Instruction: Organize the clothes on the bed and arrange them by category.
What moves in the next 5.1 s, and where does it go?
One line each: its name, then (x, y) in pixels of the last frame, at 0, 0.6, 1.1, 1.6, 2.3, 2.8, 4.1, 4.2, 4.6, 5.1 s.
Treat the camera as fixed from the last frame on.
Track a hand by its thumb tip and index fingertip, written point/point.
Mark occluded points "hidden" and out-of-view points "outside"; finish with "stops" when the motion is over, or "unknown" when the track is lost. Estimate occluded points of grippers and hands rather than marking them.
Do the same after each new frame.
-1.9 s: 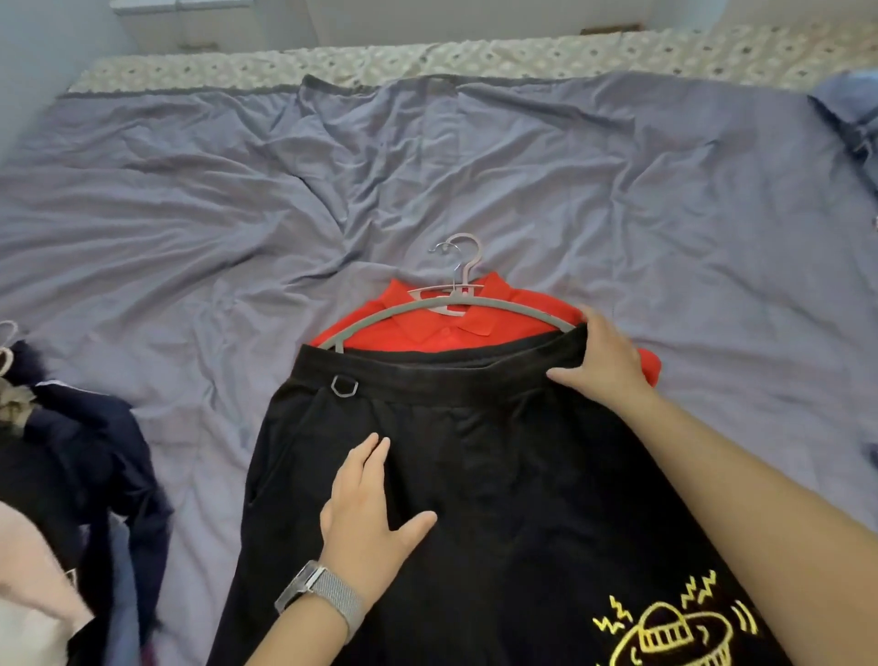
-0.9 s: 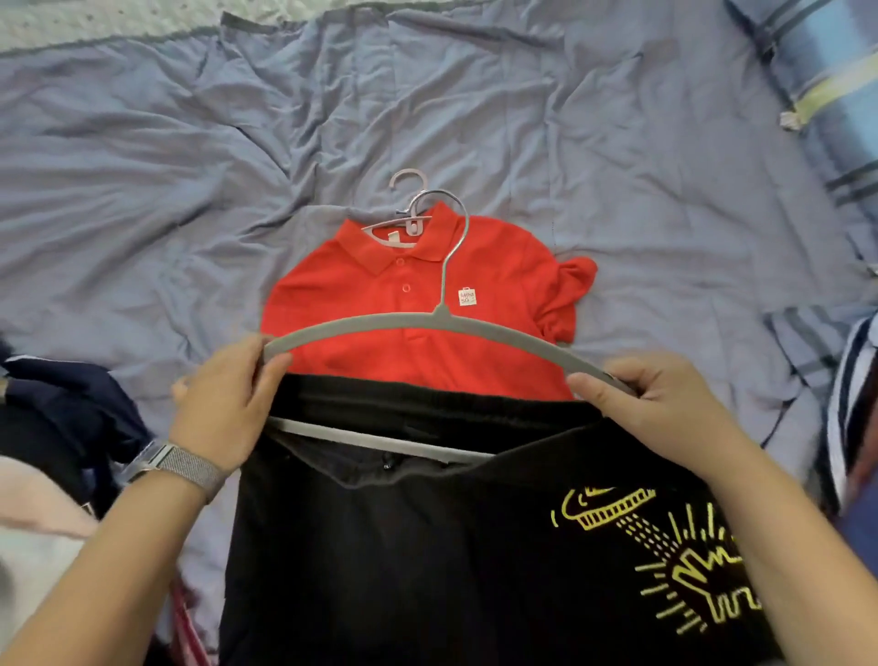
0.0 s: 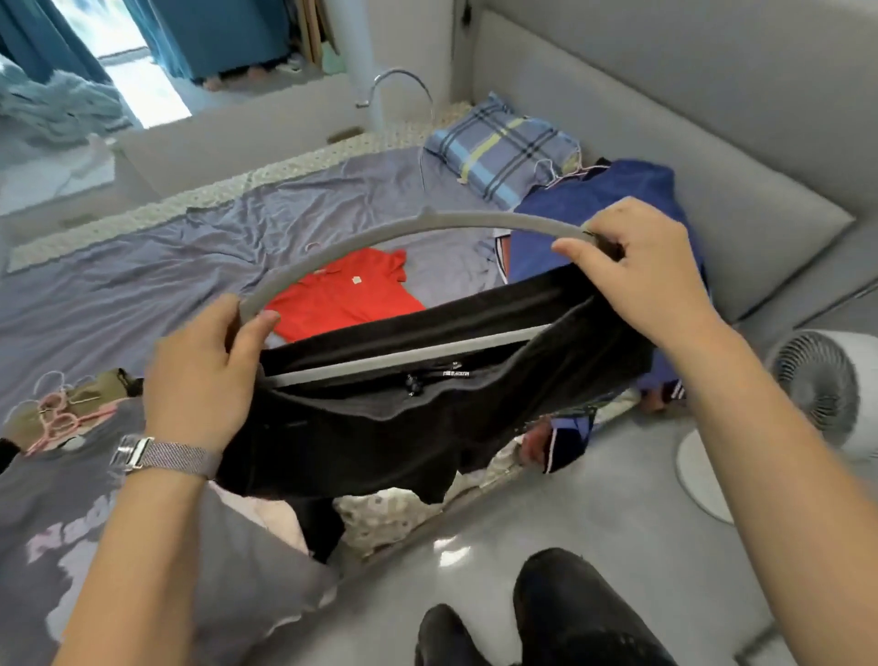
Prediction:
black shorts with yellow print on gray hanger: (439, 412) (659, 422) (633, 311) (668, 248) (611, 286) (569, 288) stops
red polo shirt on pink hanger: (343, 299) (343, 299) (343, 299) (343, 299) (343, 299) (343, 299) (406, 366) (404, 362) (413, 334) (508, 283)
left hand: (279, 309)/(249, 349) (650, 229)/(611, 261) (648, 122)/(633, 143) (664, 71)/(655, 92) (520, 214)/(507, 215) (409, 316)/(404, 316) (336, 330)/(313, 334) (327, 328)/(314, 335) (349, 316)/(352, 325) (442, 297)/(432, 315)
right hand: (556, 238)/(580, 257) outside (872, 105)/(868, 122) (830, 2)/(840, 8) (606, 167)/(594, 153) (466, 290)/(461, 291) (390, 296)/(403, 294) (395, 292)/(408, 301) (423, 278)/(444, 287) (517, 235)/(517, 235)

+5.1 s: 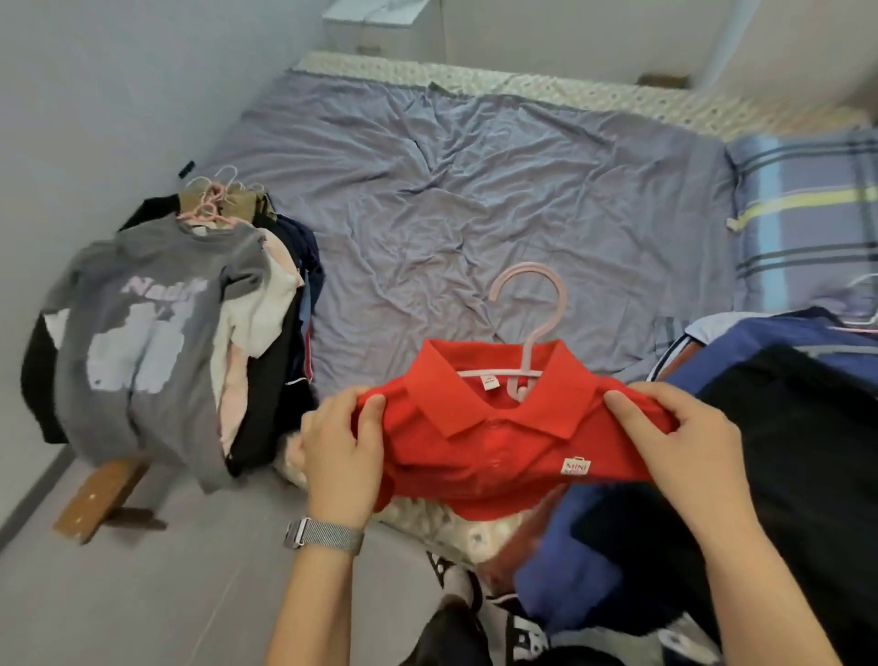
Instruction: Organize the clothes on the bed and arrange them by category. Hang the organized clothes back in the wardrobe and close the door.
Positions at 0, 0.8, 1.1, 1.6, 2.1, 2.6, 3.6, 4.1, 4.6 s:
red polo shirt on pink hanger: (494, 460) outside outside outside (62, 231) (107, 364) stops
left hand: (375, 398)/(384, 397) outside outside outside (50, 196)/(48, 198) (142, 225)/(155, 207) (621, 452)/(647, 400) (846, 416)/(849, 371) outside
right hand: (603, 397)/(605, 397) outside outside outside (151, 187)/(164, 172) (225, 248)/(252, 234) outside outside outside

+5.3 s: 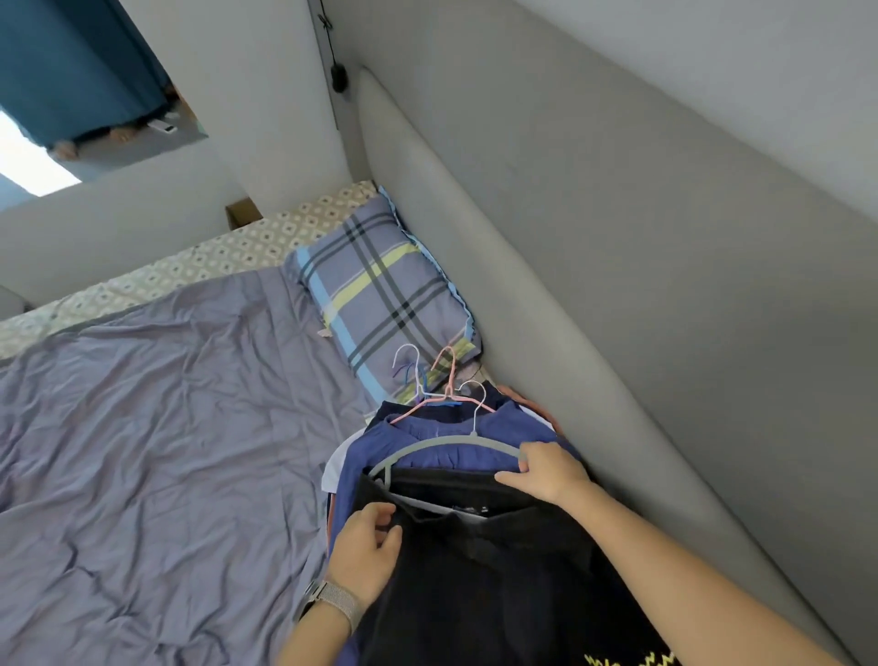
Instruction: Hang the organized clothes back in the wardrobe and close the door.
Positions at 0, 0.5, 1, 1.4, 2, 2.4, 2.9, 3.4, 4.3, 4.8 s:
black shorts with yellow print on gray hanger: (494, 584) (489, 638) outside hidden hidden hidden hidden hidden hidden hidden
left hand: (396, 526)/(393, 507) (353, 520)/(354, 535) outside unknown
right hand: (497, 471)/(521, 472) (511, 510)/(576, 520) outside unknown

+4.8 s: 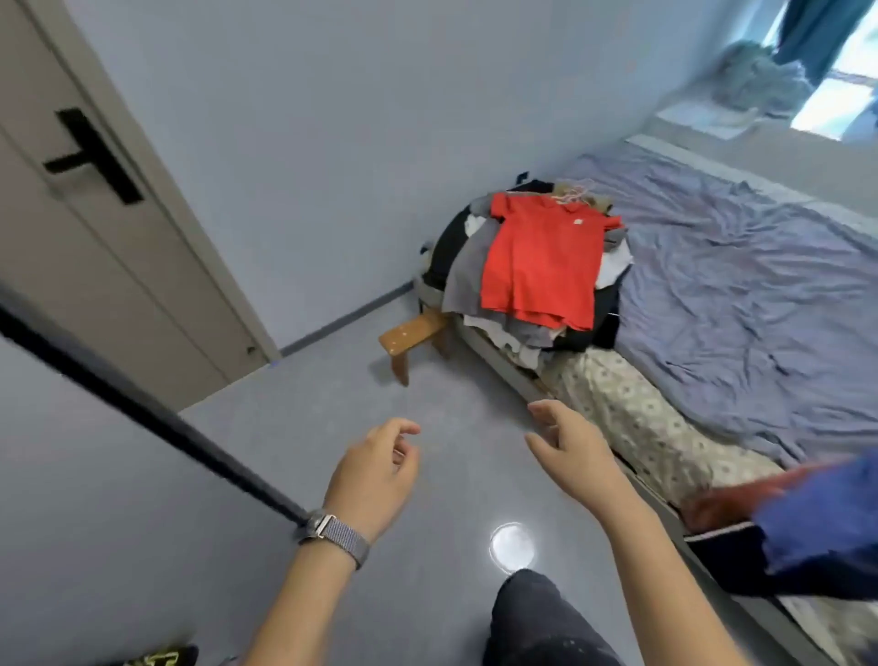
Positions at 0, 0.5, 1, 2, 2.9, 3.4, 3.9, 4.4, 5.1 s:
blue pants on pink hanger: (823, 522) (823, 522) (823, 522) outside outside outside outside outside (822, 306)
navy white-striped pants on white hanger: hidden outside outside outside outside outside outside outside (625, 239)
left hand: (411, 444)/(420, 429) (852, 400)/(860, 393) outside outside outside outside outside outside (740, 222)/(747, 226)
right hand: (527, 436)/(527, 406) outside outside outside outside outside outside outside (750, 238)/(768, 245)

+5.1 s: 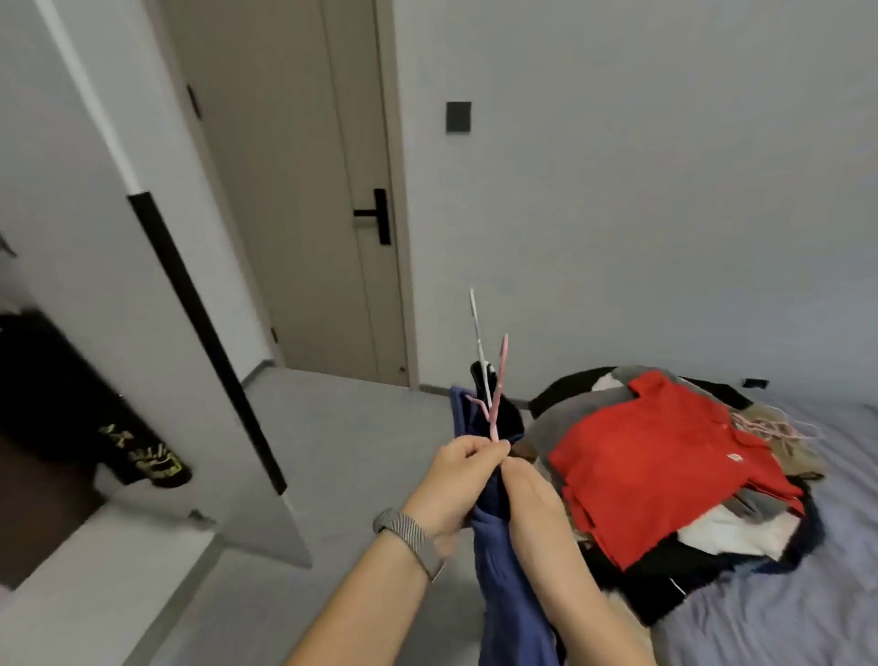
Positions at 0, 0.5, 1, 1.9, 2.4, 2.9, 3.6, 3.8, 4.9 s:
blue pants on pink hanger: (510, 597) (120, 576) outside outside outside outside outside outside outside
navy white-striped pants on white hanger: (501, 419) (148, 453) outside outside outside outside stops
left hand: (508, 447)/(513, 456) (113, 460)/(110, 470) outside outside outside outside outside outside (6, 383)/(19, 366)
right hand: (502, 466)/(483, 475) (145, 458)/(140, 494) outside outside outside outside outside outside (86, 384)/(104, 368)

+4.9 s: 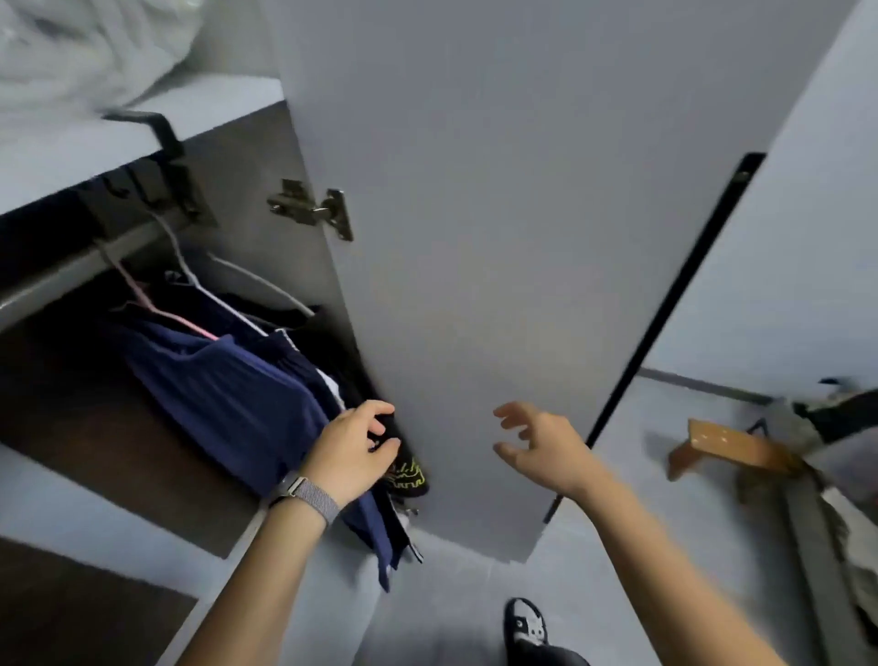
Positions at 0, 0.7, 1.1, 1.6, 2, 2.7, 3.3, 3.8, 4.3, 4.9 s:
left hand: (397, 438)/(396, 406) outside outside unknown
right hand: (495, 444)/(492, 412) outside unknown

